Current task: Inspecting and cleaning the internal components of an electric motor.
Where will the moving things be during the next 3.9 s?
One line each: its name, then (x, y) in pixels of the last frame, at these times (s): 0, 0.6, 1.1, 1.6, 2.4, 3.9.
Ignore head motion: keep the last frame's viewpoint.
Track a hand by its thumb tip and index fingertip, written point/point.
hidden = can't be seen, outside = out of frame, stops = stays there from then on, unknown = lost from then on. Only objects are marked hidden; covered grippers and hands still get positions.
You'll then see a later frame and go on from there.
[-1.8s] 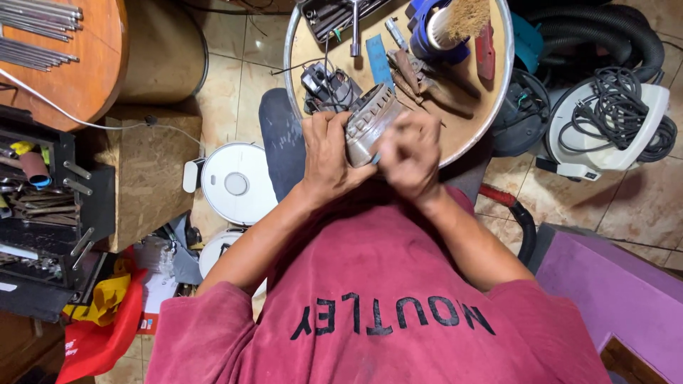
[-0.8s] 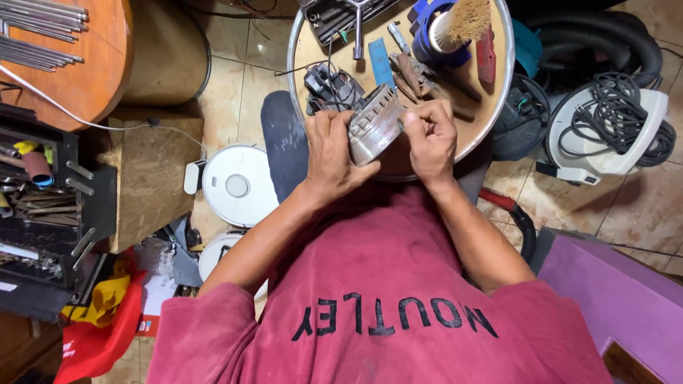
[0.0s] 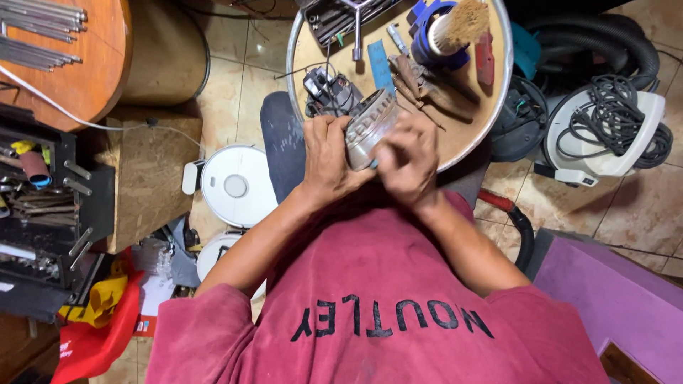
small folded piece of sandpaper: (376, 161) (372, 163) (376, 157) (395, 127) (370, 164) hidden
right hand: (382, 144)/(389, 143) (376, 150)/(381, 148) (383, 140)/(385, 140) (402, 116)/(402, 115) (373, 155)/(377, 150) (366, 135)/(370, 138)

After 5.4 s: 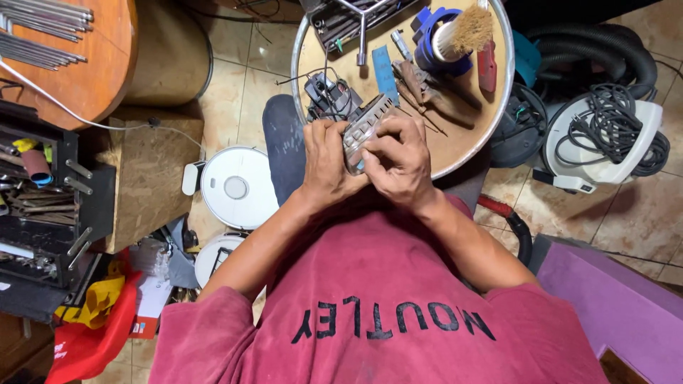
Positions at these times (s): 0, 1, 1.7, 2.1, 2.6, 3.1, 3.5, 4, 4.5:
small folded piece of sandpaper: (363, 161) (379, 145) (441, 144) (425, 132) (399, 130) (405, 140) (389, 133) (359, 149) (384, 131)
left hand: (367, 158)/(347, 129) (369, 175)/(347, 130) (372, 174)/(352, 127) (372, 173)/(346, 131) (379, 157)/(346, 129) (379, 167)/(352, 134) (368, 153)/(342, 119) (375, 148)/(345, 106) (377, 158)/(361, 110)
right hand: (363, 149)/(368, 150) (384, 135)/(387, 126) (422, 139)/(421, 129) (419, 126)/(420, 118) (409, 122)/(397, 117) (412, 132)/(402, 125) (398, 124)/(386, 119) (370, 150)/(361, 136) (388, 126)/(393, 118)

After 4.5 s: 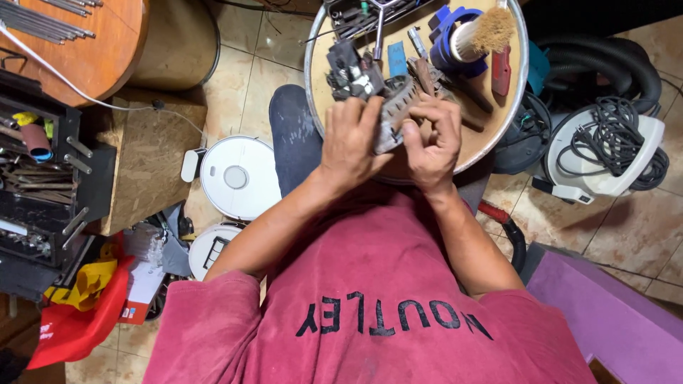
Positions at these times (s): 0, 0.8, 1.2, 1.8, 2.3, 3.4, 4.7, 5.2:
electric motor with silver fan housing: (376, 100) (380, 112) (382, 112) (391, 120) (386, 115) (372, 106) (371, 96) (375, 98)
small folded piece of sandpaper: (403, 124) hidden hidden hidden hidden (411, 112) hidden (391, 121)
left hand: (391, 151)/(382, 100) (405, 168)/(409, 111) (414, 172)/(413, 120) (361, 144)/(361, 143) (337, 72)/(332, 70) (343, 131)/(339, 116) (386, 152)/(378, 88) (398, 145)/(375, 92)
right hand: (407, 119)/(413, 111) (424, 123)/(435, 117) (421, 127)/(432, 99) (430, 129)/(431, 108) (426, 121)/(423, 98) (395, 102)/(394, 79) (387, 109)/(393, 80) (401, 119)/(404, 114)

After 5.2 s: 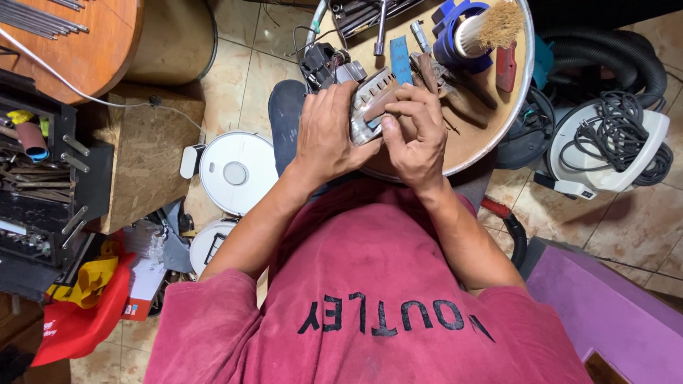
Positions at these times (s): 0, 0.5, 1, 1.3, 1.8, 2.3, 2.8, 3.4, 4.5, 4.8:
small folded piece of sandpaper: (375, 117) (374, 131) (372, 132) (370, 133) hidden hidden hidden hidden hidden hidden
left hand: (384, 142)/(358, 86) (379, 148)/(369, 88) (369, 135)/(368, 86) (381, 146)/(369, 85) (381, 139)/(368, 86) (374, 140)/(369, 86) (379, 143)/(369, 84) (376, 142)/(367, 86) (378, 140)/(369, 86) (377, 157)/(371, 82)
right hand: (385, 115)/(388, 109) (375, 112)/(383, 114) (361, 126)/(369, 127) (374, 112)/(384, 116) (363, 124)/(372, 129) (364, 119)/(376, 129) (376, 109)/(385, 116) (372, 119)/(377, 123) (372, 114)/(381, 126) (377, 115)/(382, 120)

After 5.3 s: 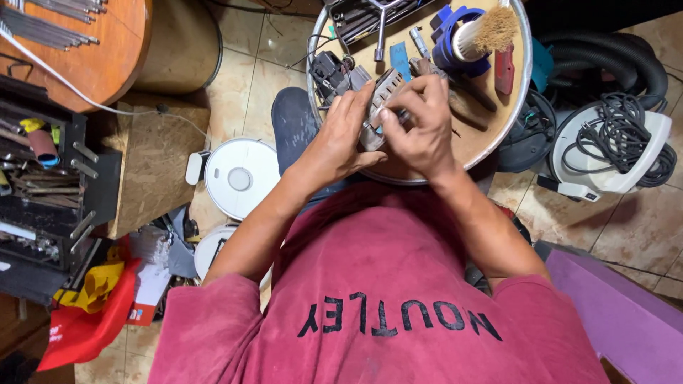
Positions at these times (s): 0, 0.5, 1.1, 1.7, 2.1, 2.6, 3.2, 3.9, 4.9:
small folded piece of sandpaper: (379, 124) (377, 121) (379, 117) (385, 119) (383, 120) (380, 122) (391, 114) (403, 105) hidden
right hand: (383, 111)/(391, 110) (383, 111)/(391, 114) (379, 112)/(386, 116) (393, 103)/(394, 106) (379, 110)/(382, 118) (387, 100)/(390, 110) (382, 113)/(389, 115) (413, 99)/(414, 97) (411, 112)/(404, 116)

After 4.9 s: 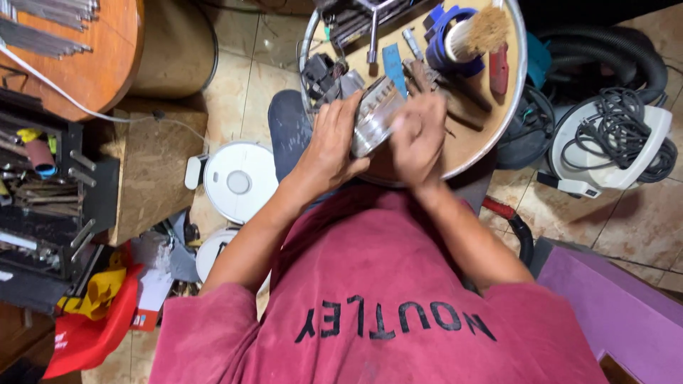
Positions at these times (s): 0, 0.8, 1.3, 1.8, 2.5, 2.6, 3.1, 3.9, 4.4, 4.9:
small folded piece of sandpaper: hidden (371, 131) (380, 119) (389, 106) (363, 145) (359, 151) (363, 150) (371, 150) hidden hidden
right hand: (404, 116)/(398, 120) (383, 113)/(386, 115) (356, 138)/(362, 136) (396, 100)/(396, 100) (391, 108)/(387, 113) (363, 140)/(365, 141) (402, 111)/(400, 114) (376, 139)/(375, 140) (392, 123)/(387, 132) (391, 127)/(388, 132)

